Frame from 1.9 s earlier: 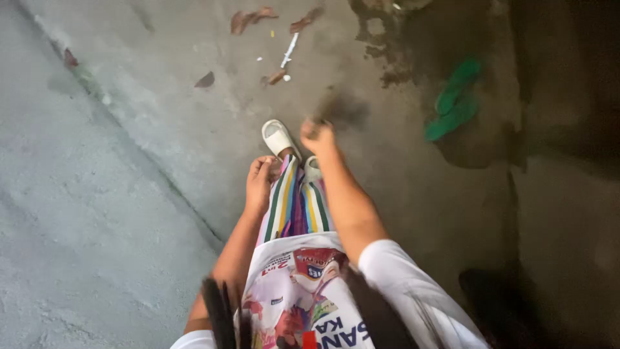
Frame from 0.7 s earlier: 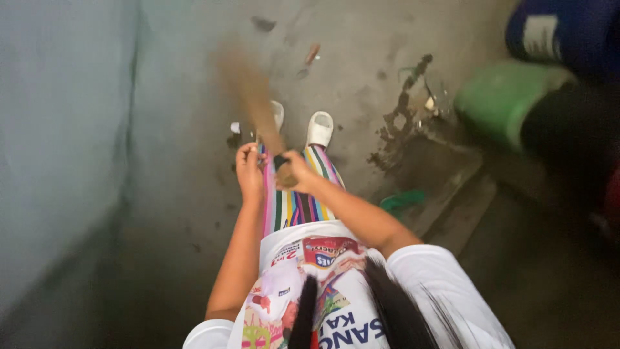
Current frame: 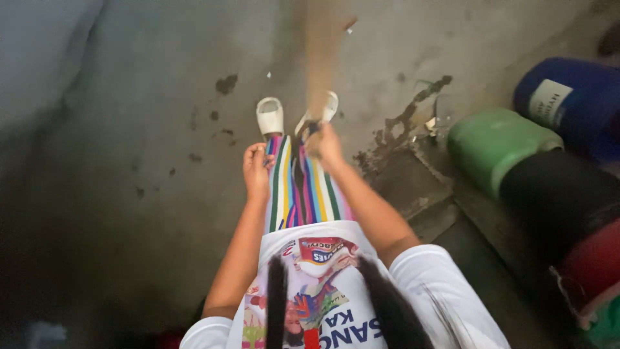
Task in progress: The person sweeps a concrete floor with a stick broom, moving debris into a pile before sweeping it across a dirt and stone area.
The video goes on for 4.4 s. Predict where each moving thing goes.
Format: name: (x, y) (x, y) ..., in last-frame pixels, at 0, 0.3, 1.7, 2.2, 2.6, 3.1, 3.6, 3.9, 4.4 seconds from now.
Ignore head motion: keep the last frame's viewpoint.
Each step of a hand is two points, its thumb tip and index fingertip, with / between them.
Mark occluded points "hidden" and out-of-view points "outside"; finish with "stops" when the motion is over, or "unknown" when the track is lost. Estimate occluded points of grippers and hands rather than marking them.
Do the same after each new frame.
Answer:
stick broom: (320, 68) (286, 99) outside outside outside outside hidden hidden hidden
left hand: (258, 149)/(262, 146) (264, 137)/(270, 135) (280, 2)/(286, 5) outside outside outside unknown
right hand: (321, 121)/(309, 132) (318, 123)/(309, 127) (393, 13)/(384, 19) outside outside outside outside outside unknown

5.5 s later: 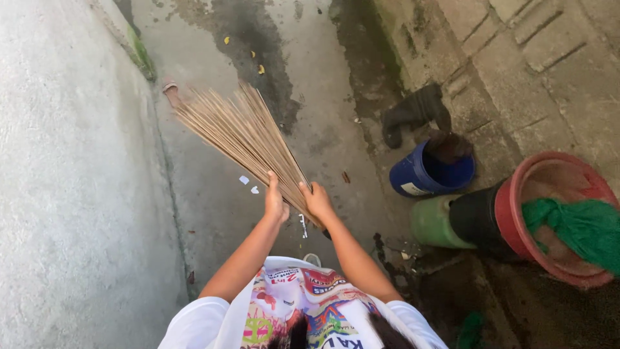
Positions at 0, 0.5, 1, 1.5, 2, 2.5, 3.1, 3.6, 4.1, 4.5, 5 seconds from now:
stick broom: (262, 153) (269, 158) (266, 156) (255, 159) (276, 164) (353, 278) (311, 200) (299, 213) (332, 296) (297, 201) (315, 207)
left hand: (268, 172)/(280, 170) (283, 177)/(281, 172) (265, 171)/(283, 167) (263, 176)/(267, 170) (262, 173)/(256, 170) (273, 222)/(269, 222) (272, 231)/(273, 233) (270, 227)/(270, 229) (274, 225)/(274, 227) (274, 218)/(275, 218) (288, 224)/(289, 224)
right hand: (301, 183)/(313, 183) (324, 176)/(326, 185) (307, 176)/(316, 177) (305, 176)/(306, 184) (300, 229)/(305, 227) (341, 279)/(334, 277) (311, 225)/(302, 232) (292, 227)/(285, 232) (322, 296)/(317, 294) (292, 225)/(286, 230) (309, 227)/(301, 232)

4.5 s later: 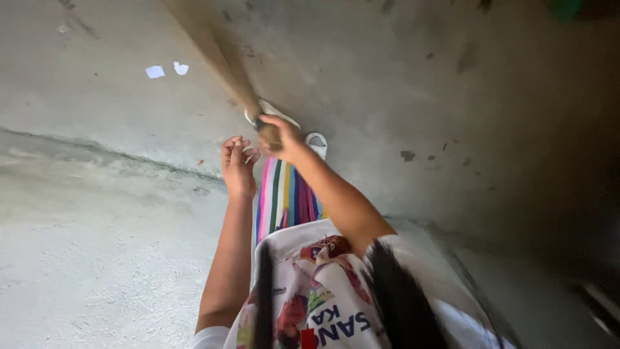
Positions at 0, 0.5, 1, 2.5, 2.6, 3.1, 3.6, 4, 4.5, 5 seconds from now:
stick broom: (231, 73) (261, 53) (504, 9) outside outside outside outside outside outside outside
left hand: (238, 144)/(238, 140) (260, 132)/(260, 127) (347, 83)/(347, 82) (281, 69)/(280, 67) (256, 67)/(258, 64) (201, 55)/(204, 53) outside outside outside outside
right hand: (264, 116)/(265, 126) (284, 92)/(283, 108) (478, 33)/(467, 40) (362, 3)/(352, 16) outside/(293, 6) outside outside outside outside outside

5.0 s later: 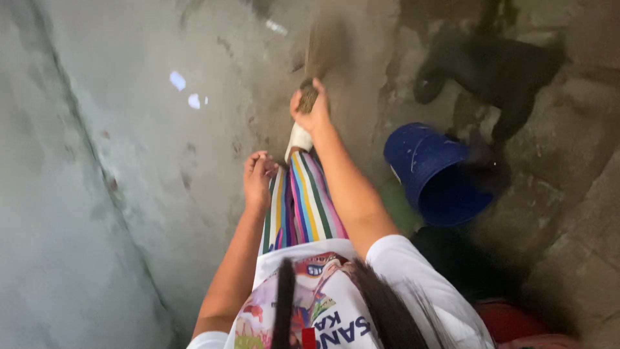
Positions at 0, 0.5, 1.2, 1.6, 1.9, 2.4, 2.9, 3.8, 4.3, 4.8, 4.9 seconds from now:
stick broom: (318, 60) (253, 87) (195, 134) (187, 163) (149, 119) (114, 231) (124, 210) (115, 40) (72, 136) outside outside
left hand: (262, 156)/(264, 154) (223, 197)/(226, 193) (199, 250)/(201, 246) (203, 222)/(204, 216) (193, 239)/(195, 235) (160, 302)/(161, 300) (137, 258)/(136, 256) (109, 158)/(109, 153) (58, 133)/(57, 130) outside outside
right hand: (320, 78)/(309, 89) (269, 105)/(265, 119) (224, 130)/(231, 136) (224, 154)/(230, 165) (181, 149)/(194, 163) (134, 221)/(137, 219) (161, 214)/(174, 218) (158, 32)/(169, 36) (98, 129)/(100, 133) outside outside

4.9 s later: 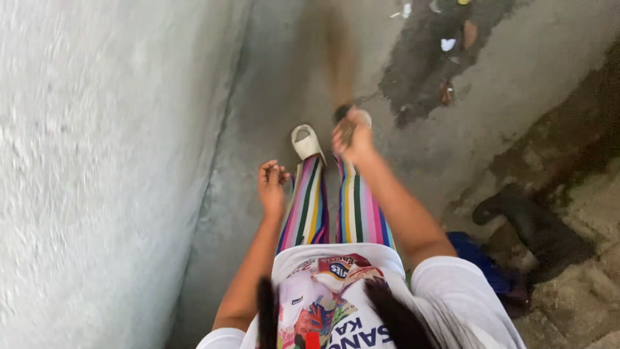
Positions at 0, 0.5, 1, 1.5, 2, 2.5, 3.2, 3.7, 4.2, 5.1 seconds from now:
stick broom: (340, 73) (340, 9) outside (439, 9) (459, 59) outside (526, 1) (521, 51) outside outside
left hand: (275, 168)/(275, 163) (287, 118)/(286, 114) (334, 46)/(334, 44) (378, 8)/(379, 10) outside outside outside outside outside outside
right hand: (353, 109)/(343, 127) (379, 27)/(371, 35) (448, 8)/(447, 12) (468, 29)/(458, 34) (423, 112)/(411, 104) outside (507, 7)/(492, 5) (506, 45)/(495, 38) outside outside

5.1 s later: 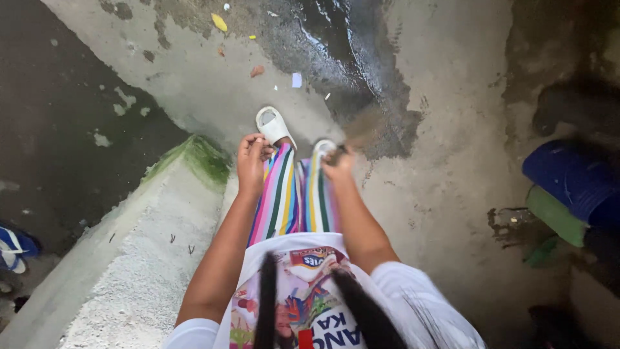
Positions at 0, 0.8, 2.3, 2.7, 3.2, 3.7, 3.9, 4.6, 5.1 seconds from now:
stick broom: (356, 134) (256, 47) outside outside outside (225, 65) outside outside outside
left hand: (258, 139)/(261, 137) (238, 136)/(239, 131) (235, 13)/(238, 11) (196, 19)/(198, 16) (156, 34)/(157, 30) (254, 51)/(253, 50) (257, 49)/(258, 49) (247, 38)/(248, 37) (208, 18)/(208, 15)
right hand: (347, 144)/(337, 146) (273, 83)/(260, 99) outside outside outside (265, 34)/(277, 38) outside outside outside

